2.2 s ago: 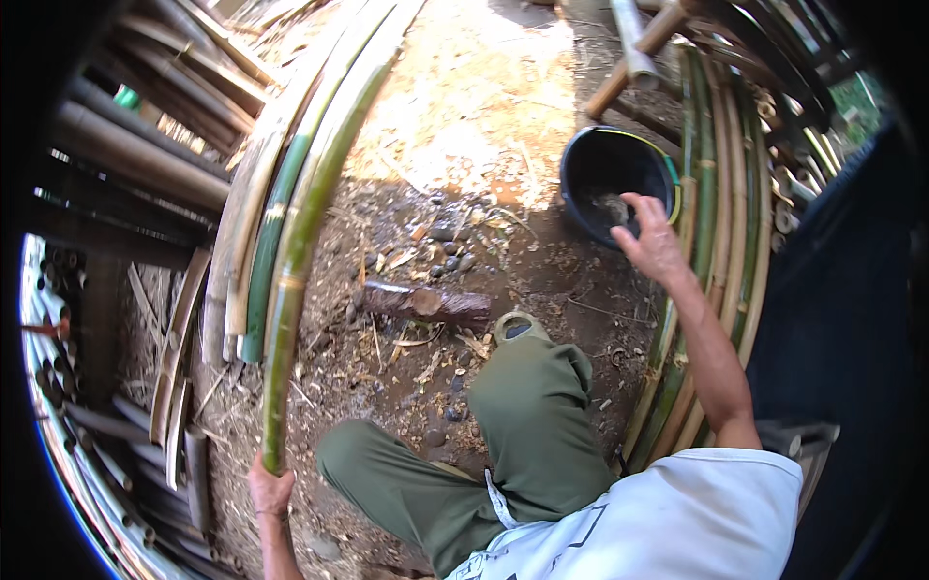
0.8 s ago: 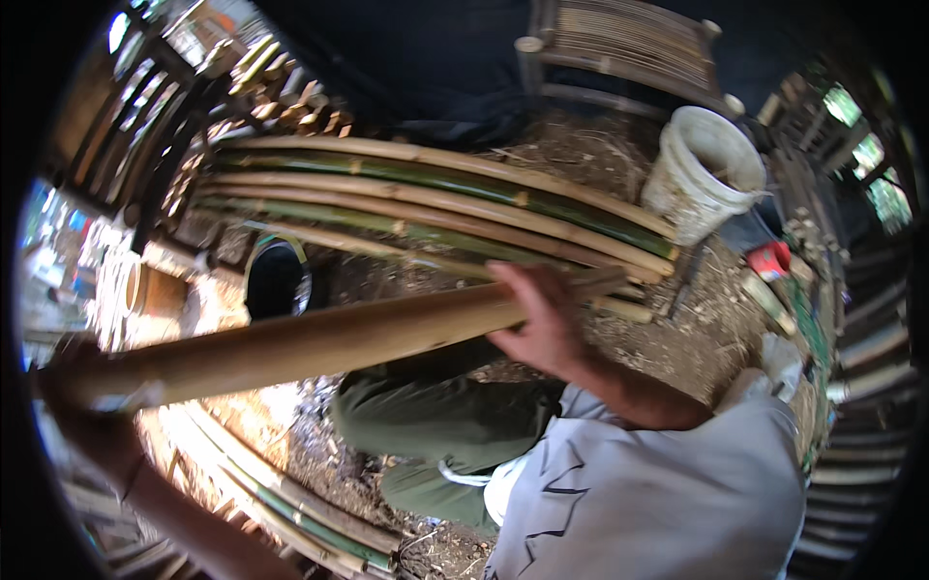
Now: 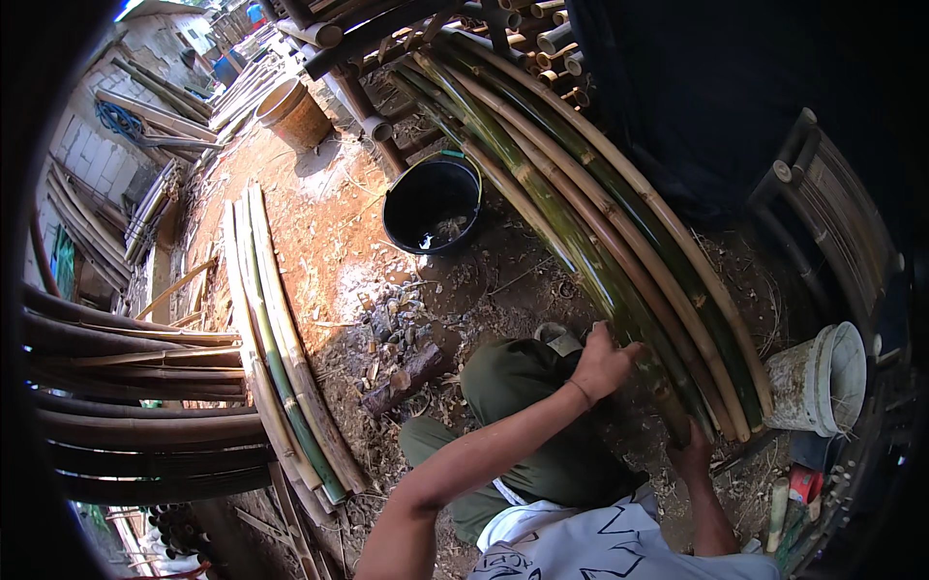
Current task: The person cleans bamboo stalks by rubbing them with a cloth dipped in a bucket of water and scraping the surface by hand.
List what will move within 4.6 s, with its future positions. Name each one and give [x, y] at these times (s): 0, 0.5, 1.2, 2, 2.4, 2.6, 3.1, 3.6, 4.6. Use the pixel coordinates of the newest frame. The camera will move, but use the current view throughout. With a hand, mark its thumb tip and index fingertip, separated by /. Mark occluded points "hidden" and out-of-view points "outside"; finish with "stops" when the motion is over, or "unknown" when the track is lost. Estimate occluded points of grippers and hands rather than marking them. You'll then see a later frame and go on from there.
olive-green bamboo pole: [578, 246] [556, 212] [462, 149] stops
bright green bamboo pole: [270, 355] [270, 355] [270, 355] [270, 355] [270, 355] [270, 379] [273, 381] [350, 349] [379, 363]
whitish scrubbing cloth: [450, 229] [450, 229] [450, 229] hidden hidden hidden hidden [420, 216] [404, 411]
left hand: [634, 344]/[617, 326] [366, 509]/[365, 510] [383, 496]/[357, 501] [333, 486]/[314, 512] [302, 457]/[280, 462] [312, 456]/[295, 464] [333, 467]/[310, 468] [447, 419]/[432, 415] [433, 475]/[458, 454]
right hand: [669, 442]/[686, 412] [622, 312]/[638, 284] [492, 250]/[472, 222] [450, 239]/[454, 231] [451, 240]/[455, 235] [452, 239]/[455, 236] [452, 242]/[454, 244] [416, 202]/[415, 214] [411, 409]/[402, 404]

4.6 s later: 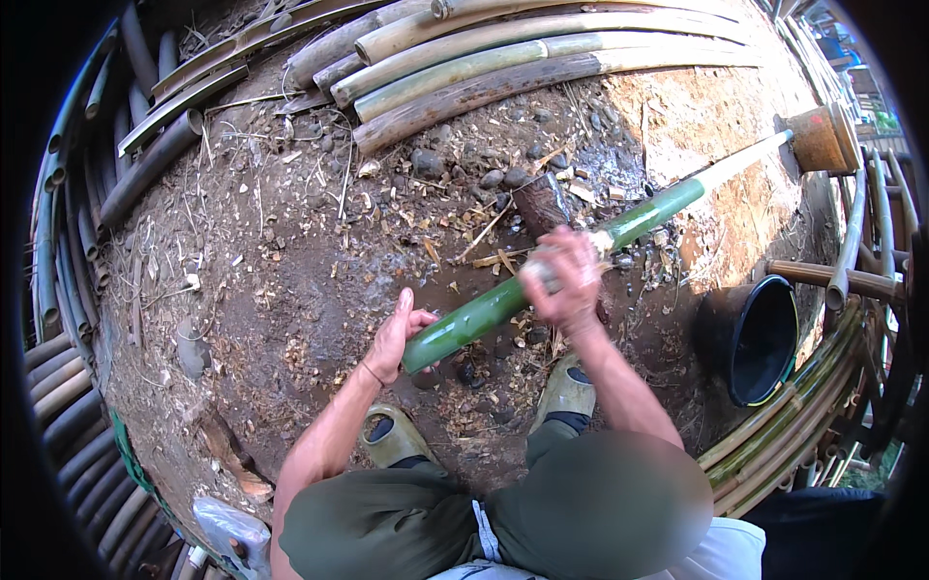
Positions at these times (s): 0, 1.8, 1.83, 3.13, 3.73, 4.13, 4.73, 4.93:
bright green bamboo pole: [617, 232] [634, 219] [637, 217] [644, 209] [646, 210] [638, 208] [576, 254] [591, 246]
whitish scrubbing cloth: [540, 273] [524, 274] [564, 254] [639, 186] [576, 246] [703, 162] [741, 288] [747, 324]
left hand: [403, 289]/[437, 325] [438, 335]/[435, 316] [438, 334]/[434, 316] [443, 329]/[445, 328] [436, 327]/[455, 354] [454, 388]/[445, 336] [358, 421]/[347, 370] [415, 381]/[404, 339]
right hand: [531, 271]/[541, 255] [527, 264]/[530, 254] [562, 239]/[564, 233] [634, 180]/[634, 181] [568, 226]/[573, 219] [711, 160]/[708, 159] [723, 322]/[712, 324] [760, 319]/[750, 304]

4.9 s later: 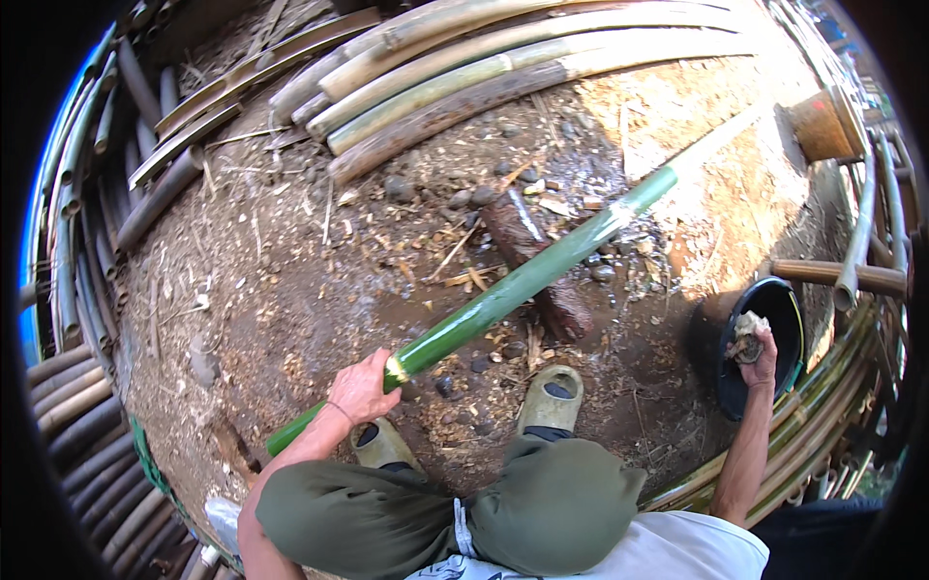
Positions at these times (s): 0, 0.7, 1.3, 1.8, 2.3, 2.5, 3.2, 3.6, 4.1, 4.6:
bright green bamboo pole: [559, 261] [556, 269] [567, 267] [571, 259] [536, 279] [563, 265] [552, 275] [548, 274] [539, 283] [545, 272]
whitish scrubbing cloth: [748, 336] [610, 225] [657, 212] [407, 366] [547, 266] [411, 364] [404, 378] [584, 234] [635, 198] [608, 230]
left hand: [400, 389]/[391, 350] [400, 387]/[392, 355] [401, 388]/[405, 363] [404, 383]/[398, 358] [406, 392]/[405, 370] [407, 389]/[401, 355] [403, 401]/[411, 381] [405, 392]/[397, 363] [411, 398]/[399, 355] [404, 405]/[410, 377]
right hand: [763, 331]/[754, 314] [585, 222]/[591, 216] [626, 203]/[629, 199] [420, 347]/[420, 341] [535, 256]/[536, 251] [426, 344]/[422, 338] [409, 359]/[406, 349] [569, 226]/[571, 225] [617, 192]/[620, 190] [592, 218]/[592, 217]

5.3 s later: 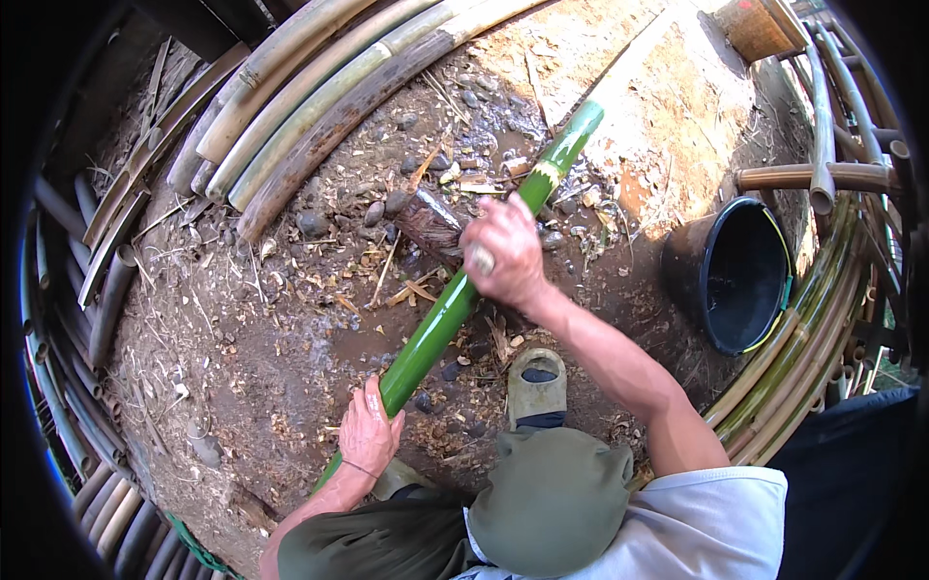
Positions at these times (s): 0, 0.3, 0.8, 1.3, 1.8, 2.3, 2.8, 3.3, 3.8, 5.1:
bright green bamboo pole: [479, 268] [498, 246] [495, 247] [489, 249] [489, 254] [413, 368] [422, 332] [434, 322] [452, 308] [435, 319]
whitish scrubbing cloth: [480, 260] [553, 140] [546, 154] [524, 170] [521, 172] [466, 262] [413, 356] [462, 279] [529, 205] [741, 251]
left hand: [398, 412]/[373, 375] [399, 416]/[395, 381] [420, 401]/[401, 364] [420, 417]/[411, 383] [424, 415]/[419, 375] [366, 459]/[355, 428] [376, 421]/[345, 389] [361, 440]/[359, 422] [350, 441]/[333, 430] [364, 434]/[338, 408]
right hand: [482, 235]/[479, 229] [533, 143]/[534, 140] [524, 157]/[525, 154] [500, 169]/[501, 165] [509, 173]/[507, 168] [561, 144]/[559, 135] [406, 344]/[394, 332] [458, 264]/[457, 262] [507, 204]/[506, 199] [755, 236]/[731, 220]

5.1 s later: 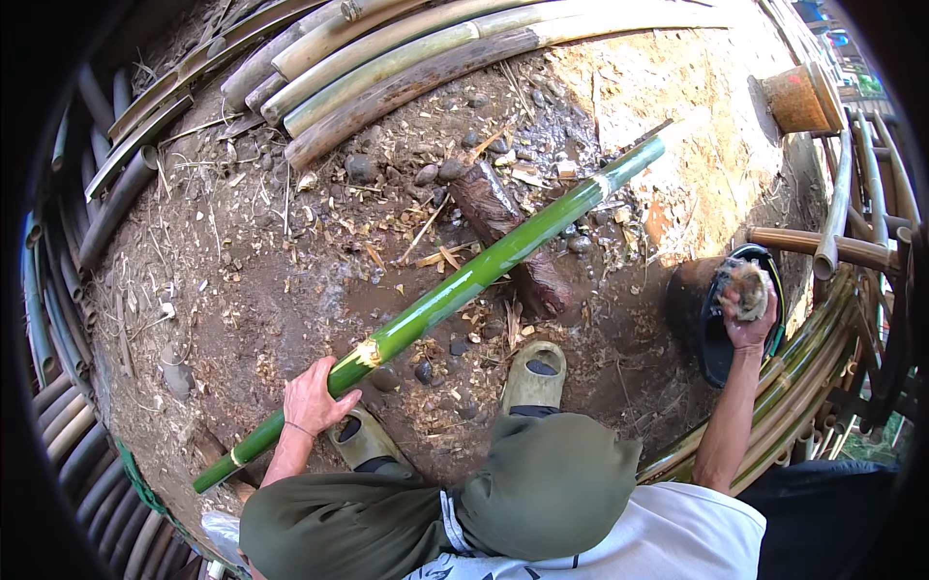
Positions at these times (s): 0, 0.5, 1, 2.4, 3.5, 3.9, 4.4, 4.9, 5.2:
bright green bamboo pole: [450, 294] [431, 313] [441, 301] [457, 285] [452, 285] [433, 294] [436, 297] [444, 300] [445, 287]
whitish scrubbing cloth: [743, 290] [384, 364] [474, 307] [618, 181] [622, 174] [423, 314] [478, 275] [579, 214] [395, 337]
left hand: [353, 395]/[332, 363] [351, 389]/[342, 364] [365, 373]/[352, 336] [368, 347]/[358, 320] [372, 354]/[360, 323] [358, 382]/[350, 367] [366, 369]/[346, 346] [366, 368]/[346, 349] [366, 375]/[350, 362]
right hand: [758, 279]/[739, 261] [387, 362]/[376, 353] [475, 278]/[472, 265] [603, 172]/[605, 170] [606, 169]/[605, 168] [439, 288]/[434, 283] [489, 248]/[487, 244] [569, 202]/[567, 198] [405, 317]/[404, 309]

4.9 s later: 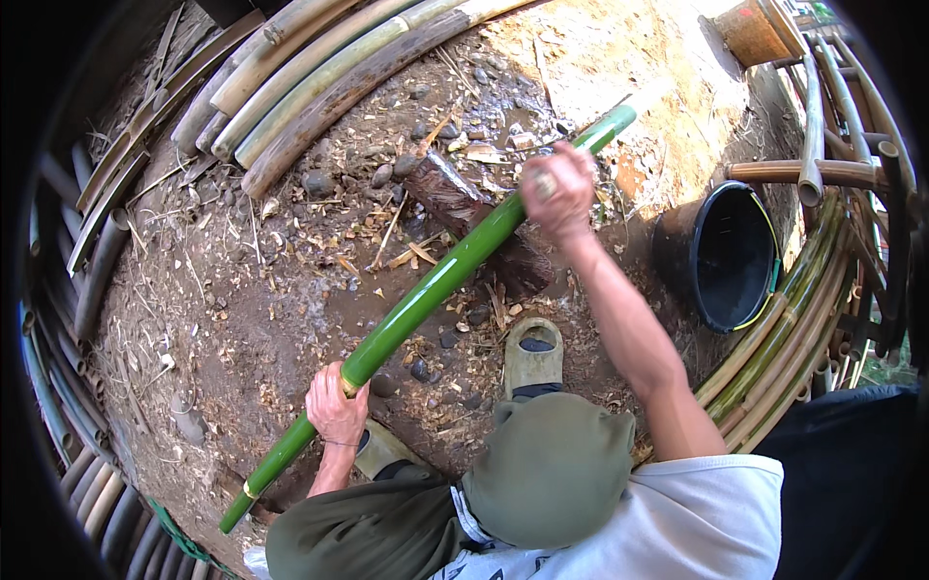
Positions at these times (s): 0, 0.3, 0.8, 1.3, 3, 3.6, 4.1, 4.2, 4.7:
bright green bamboo pole: [424, 297] [423, 285] [427, 277] [419, 280] [400, 310] [406, 312] [407, 310] [410, 307] [414, 301]
whitish scrubbing cloth: [543, 186] [384, 343] [544, 156] [526, 171] [638, 184] [386, 372] [433, 329] stops
left hand: [361, 379]/[338, 365] [363, 386]/[346, 376] [355, 380]/[342, 353] [349, 378]/[331, 364] [344, 386]/[327, 375] [342, 395]/[326, 383] stops
right hand: [525, 175]/[523, 172] [385, 322]/[382, 315] [535, 152]/[533, 154] [513, 170]/[512, 168] [647, 165]/[638, 150] [377, 366]/[363, 352] [578, 151]/[585, 146] stops

